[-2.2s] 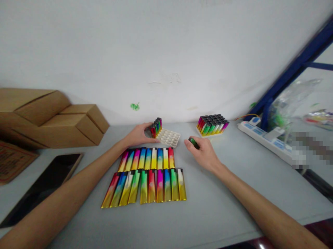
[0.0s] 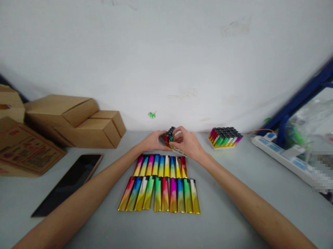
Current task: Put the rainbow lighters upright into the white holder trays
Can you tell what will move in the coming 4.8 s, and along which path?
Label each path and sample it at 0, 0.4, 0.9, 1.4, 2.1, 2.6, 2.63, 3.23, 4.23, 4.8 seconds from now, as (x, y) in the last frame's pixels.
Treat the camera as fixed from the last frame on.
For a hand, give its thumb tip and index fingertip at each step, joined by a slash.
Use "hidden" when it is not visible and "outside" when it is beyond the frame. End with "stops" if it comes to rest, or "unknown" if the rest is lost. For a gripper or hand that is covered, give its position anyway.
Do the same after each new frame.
white and gold lighter: (195, 196) (195, 196) (201, 181) (204, 148) (205, 151) (210, 150) (210, 151) (208, 153) (204, 150) (185, 134)
right hand: (171, 145)/(172, 136) (188, 159)/(191, 158) (201, 183)/(198, 173) (199, 146)/(200, 156) (204, 146)/(201, 151) (201, 146)/(206, 159) (201, 147)/(207, 159) (199, 150)/(208, 161) (196, 152)/(198, 150) (180, 131)/(181, 128)

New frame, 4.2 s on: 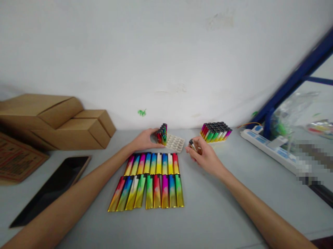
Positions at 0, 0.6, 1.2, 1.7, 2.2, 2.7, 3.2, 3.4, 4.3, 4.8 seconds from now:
white and gold lighter: (194, 146) (176, 131) (170, 132) (166, 132) hidden hidden hidden hidden hidden hidden
red and gold lighter: (175, 163) (175, 163) (175, 163) (175, 163) (175, 163) (183, 163) (189, 150) (189, 150) (196, 151) (193, 143)
right hand: (186, 148)/(189, 146) (171, 128)/(172, 125) (171, 131)/(167, 128) (168, 135)/(164, 134) (174, 139)/(170, 138) (183, 163)/(182, 157) (184, 147)/(182, 150) (186, 146)/(183, 152) (193, 144)/(197, 156) (193, 134)/(184, 141)

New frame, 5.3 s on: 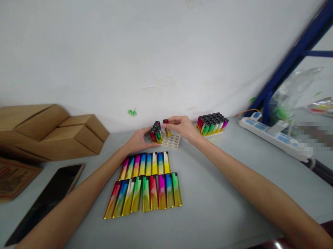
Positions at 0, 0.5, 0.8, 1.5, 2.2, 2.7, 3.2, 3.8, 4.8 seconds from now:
green and gold lighter: (177, 190) (177, 190) (177, 190) (177, 190) (187, 168) (188, 140) (191, 140) (194, 142) (191, 146)
right hand: (163, 125)/(164, 125) (163, 131)/(161, 131) (165, 133)/(165, 136) (172, 146)/(170, 143) (187, 171)/(183, 162) (182, 132)/(177, 138) (183, 138)/(185, 142) (186, 141)/(195, 149) (181, 146)/(190, 153)

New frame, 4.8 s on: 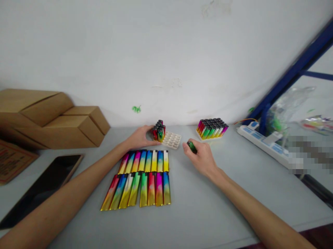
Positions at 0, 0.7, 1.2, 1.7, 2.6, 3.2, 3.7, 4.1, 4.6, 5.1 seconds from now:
green and gold lighter: (192, 147) (172, 125) (174, 126) (170, 127) (165, 131) stops
white and gold lighter: (166, 161) (166, 161) (166, 161) (166, 161) (166, 161) (166, 161) (168, 162) (180, 156) (187, 151) (185, 147)
right hand: (182, 146)/(190, 153) (170, 118)/(169, 125) (171, 123)/(168, 121) (169, 122)/(167, 119) (166, 128)/(165, 124) (176, 133)/(174, 129) (168, 157)/(170, 150) (178, 156)/(174, 152) (184, 141)/(176, 152) (180, 149)/(181, 151)

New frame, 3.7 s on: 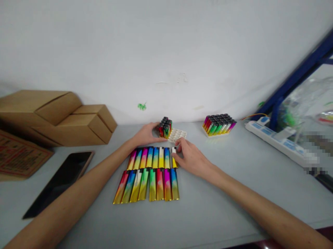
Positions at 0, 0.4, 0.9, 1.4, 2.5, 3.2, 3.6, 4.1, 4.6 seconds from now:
white and gold lighter: (175, 158) (187, 152) (194, 147) (193, 144) (196, 135) (181, 117) (176, 121) (172, 123) (171, 124)
right hand: (175, 153)/(176, 146) (184, 152)/(181, 149) (191, 138)/(183, 149) (188, 145)/(188, 147) (188, 137)/(186, 137) (174, 115)/(180, 114) (175, 124)/(172, 118) (173, 125)/(170, 122) (174, 129)/(169, 128)

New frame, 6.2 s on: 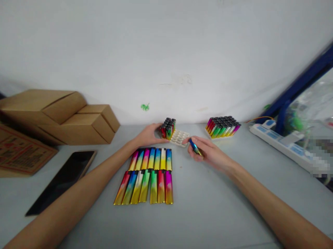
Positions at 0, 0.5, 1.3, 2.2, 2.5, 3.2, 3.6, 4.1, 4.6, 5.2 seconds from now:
blue and gold lighter: (195, 147) (201, 140) (202, 145) (179, 128) (176, 131) (174, 135) stops
blue and gold lighter: (169, 159) (169, 159) (169, 159) (169, 159) (169, 159) (169, 159) (170, 159) (184, 155) (182, 155) (195, 154)
right hand: (192, 138)/(184, 143) (194, 139)/(192, 144) (191, 142)/(201, 154) (178, 124)/(177, 125) (177, 130)/(175, 128) (177, 138)/(178, 135) (170, 157)/(174, 155) (179, 153)/(176, 151) (179, 158)/(179, 157) (184, 153)/(192, 161)

